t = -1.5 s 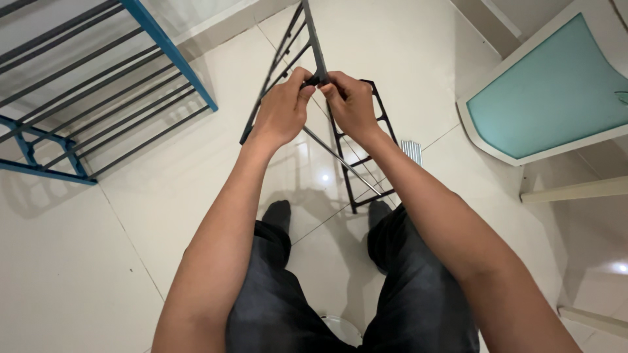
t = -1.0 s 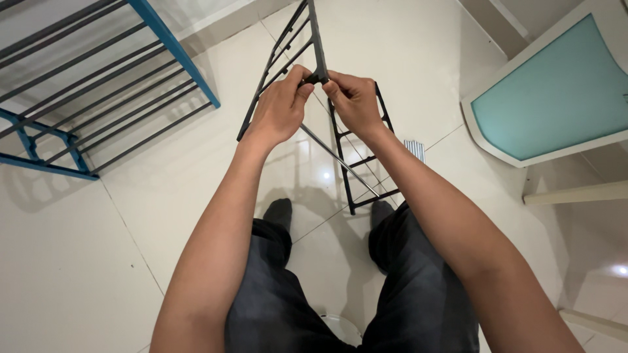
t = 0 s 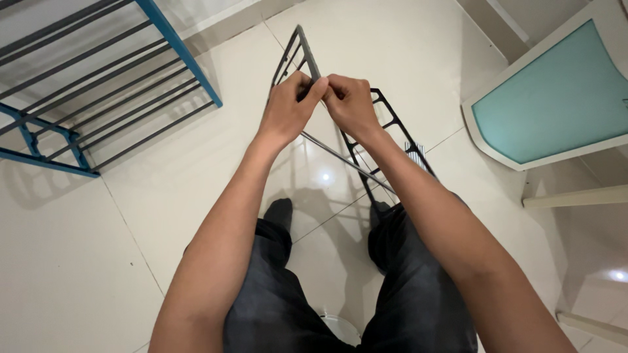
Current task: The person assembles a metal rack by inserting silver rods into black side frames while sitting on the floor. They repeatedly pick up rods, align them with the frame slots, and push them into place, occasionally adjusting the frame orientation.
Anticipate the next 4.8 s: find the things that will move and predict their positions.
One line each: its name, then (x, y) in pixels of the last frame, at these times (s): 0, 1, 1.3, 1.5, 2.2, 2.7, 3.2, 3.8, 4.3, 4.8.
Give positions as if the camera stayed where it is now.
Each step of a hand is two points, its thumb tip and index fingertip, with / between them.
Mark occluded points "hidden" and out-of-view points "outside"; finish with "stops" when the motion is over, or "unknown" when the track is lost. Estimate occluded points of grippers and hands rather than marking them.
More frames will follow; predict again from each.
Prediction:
black plastic side frame: (292, 67) (298, 56) (293, 63) (295, 67) (288, 66) (297, 63) (307, 58) (298, 67) (254, 62) (239, 57)
black plastic side frame: (388, 149) (381, 145) (375, 146) (373, 150) (379, 140) (390, 136) (391, 133) (376, 137) (374, 130) (378, 105)
silver metal rod: (365, 142) (366, 162) (366, 158) (359, 154) (312, 96) (315, 96) (324, 90) (364, 156) (340, 128) (326, 94)
silver metal rod: (345, 160) (327, 162) (329, 165) (328, 167) (334, 162) (337, 156) (335, 152) (335, 161) (319, 151) (327, 131)
left hand: (324, 81)/(309, 96) (305, 84)/(303, 91) (315, 79)/(301, 98) (306, 78)/(299, 99) (299, 79)/(296, 97) (300, 78)/(299, 95) (295, 77)/(296, 92) (314, 87)/(299, 103) (265, 68)/(263, 77) (227, 69)/(234, 82)
right hand: (320, 82)/(322, 94) (314, 79)/(314, 107) (315, 84)/(313, 109) (311, 90)/(309, 111) (298, 93)/(306, 109) (302, 96)/(323, 112) (300, 94)/(335, 111) (307, 109)/(314, 112) (376, 94)/(391, 83) (417, 105)/(413, 113)

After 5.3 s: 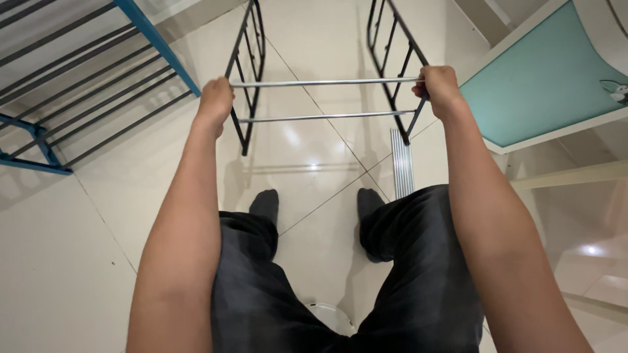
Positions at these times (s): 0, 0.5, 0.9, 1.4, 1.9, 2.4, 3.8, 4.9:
black plastic side frame: (247, 67) (247, 94) (255, 103) (259, 107) (270, 119) (273, 112) (283, 110) (283, 110)
black plastic side frame: (394, 61) (397, 54) (367, 34) (362, 36) (368, 48) (356, 49) (319, 57) (283, 63)
silver metal rod: (324, 82) (311, 95) (285, 113) (292, 118) (290, 125) (298, 114) hidden (255, 80)
silver metal rod: (326, 117) (325, 123) (328, 126) (324, 134) (326, 139) (321, 138) (298, 132) (298, 132)
left hand: (222, 80)/(231, 93) (221, 108)/(209, 111) (346, 97)/(342, 79) (345, 92)/(346, 87) (337, 91)/(343, 90) (324, 94)/(332, 90) (269, 103)/(274, 103) (267, 72)/(255, 80)
right hand: (423, 70)/(419, 78) (407, 52)/(401, 61) (364, 51)/(363, 66) (355, 52)/(362, 72) (345, 56)/(351, 72) (326, 58)/(332, 71) (275, 67)/(287, 76) (272, 66)/(266, 65)

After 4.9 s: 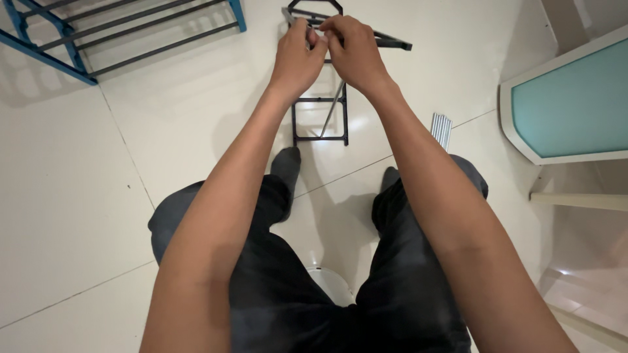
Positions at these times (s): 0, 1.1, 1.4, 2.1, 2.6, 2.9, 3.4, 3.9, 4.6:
black plastic side frame: (343, 29) (344, 29) (342, 40) (337, 50) (351, 44) (364, 41) (369, 45) (367, 42) (362, 37)
silver metal rod: (309, 44) (344, 97) (368, 91) (492, 143) (450, 173) (435, 180) (429, 155) (429, 153) hidden
left hand: (323, 37)/(309, 43) outside/(317, 25) (349, 34)/(340, 52) (356, 76)/(348, 77) (366, 77)/(352, 90) (365, 72)/(361, 78) (363, 76)/(362, 75) (364, 75)/(361, 75) (368, 76)/(367, 73)
right hand: (331, 31)/(325, 29) (317, 63)/(320, 54) (334, 56)/(329, 52) (534, 73)/(518, 95) (451, 146)/(459, 136) (435, 149)/(442, 146) (425, 139)/(431, 134) (425, 134)/(432, 129) (391, 161)/(396, 155)

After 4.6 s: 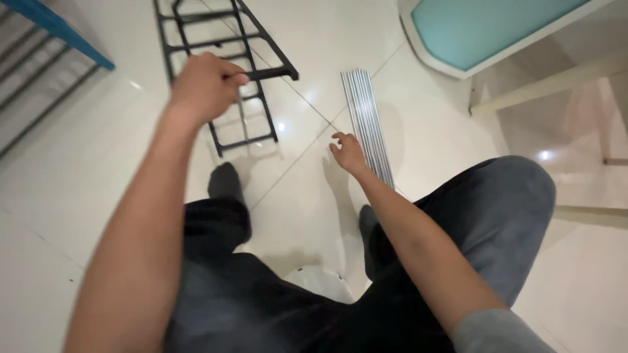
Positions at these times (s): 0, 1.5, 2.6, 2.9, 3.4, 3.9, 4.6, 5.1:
black plastic side frame: (228, 78) (341, 28) (360, 13) (352, 7) (352, 4) (347, 21) (213, 83) (237, 103)
black plastic side frame: (216, 37) outside (146, 4) (136, 3) outside (101, 7) (175, 24) (159, 27)
silver metal rod: (242, 116) (300, 44) (294, 22) (285, 17) (278, 13) (278, 18) (250, 62) (273, 103)
left hand: (244, 76)/(244, 74) (166, 27)/(194, 44) (135, 25)/(168, 35) (132, 27)/(142, 13) (108, 20)/(146, 30) (67, 24)/(110, 28) (143, 42)/(164, 60) (153, 40)/(165, 52)
right hand: (331, 143)/(334, 135) (191, 43)/(197, 42) (168, 41)/(197, 42) (163, 40)/(189, 39) (150, 41)/(184, 36) (161, 29)/(193, 23) outside (269, 66)/(268, 67)

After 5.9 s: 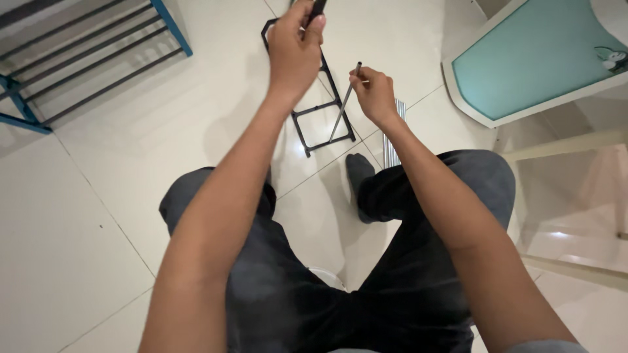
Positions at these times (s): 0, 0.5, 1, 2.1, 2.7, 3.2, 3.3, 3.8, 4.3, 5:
black plastic side frame: (312, 10) outside outside (240, 85) (244, 98) stops
silver metal rod: (345, 100) (357, 112) (357, 112) (348, 86) (338, 76) (338, 77) (338, 77) (339, 75) (338, 81) (334, 80)
left hand: (321, 17)/(320, 15) (383, 22)/(383, 10) (378, 32)/(379, 18) (259, 152)/(262, 151) (293, 145)/(296, 135) (320, 162)/(319, 139) (322, 163)/(318, 137) (322, 162)/(319, 134) (325, 155)/(318, 131) (328, 155)/(320, 131)
right hand: (352, 76)/(352, 75) (391, 45)/(393, 30) (414, 48)/(405, 39) (357, 85)/(355, 81) (346, 90)/(347, 89) (342, 94)/(349, 93) (343, 94)/(349, 93) (350, 88)/(347, 91) (355, 96)/(345, 101) (351, 93)/(342, 95)

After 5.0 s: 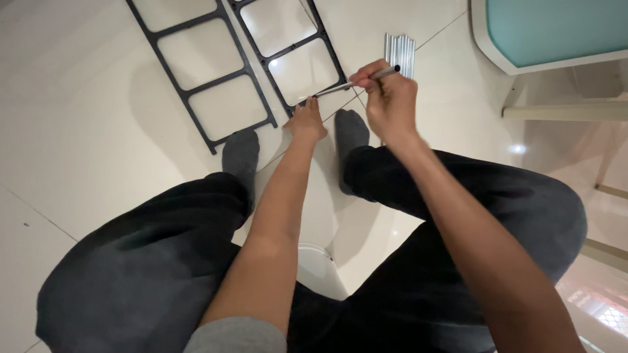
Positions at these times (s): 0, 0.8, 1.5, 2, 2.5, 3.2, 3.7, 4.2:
silver metal rod: (353, 83) (407, 41) (482, 124) (388, 133) (399, 134) (386, 119) hidden hidden
left hand: (323, 132)/(312, 97) (323, 133)/(314, 101) (430, 144)/(425, 140) (381, 127)/(378, 128) (390, 142)/(386, 138) (371, 150)/(369, 144) (374, 152)/(372, 140) (378, 151)/(371, 134)
right hand: (368, 76)/(355, 79) (451, 18)/(442, 17) (510, 31)/(509, 21) (376, 179)/(381, 162) (392, 190)/(393, 183) (390, 164)/(392, 159) (388, 156)/(392, 153) (395, 159)/(404, 144)

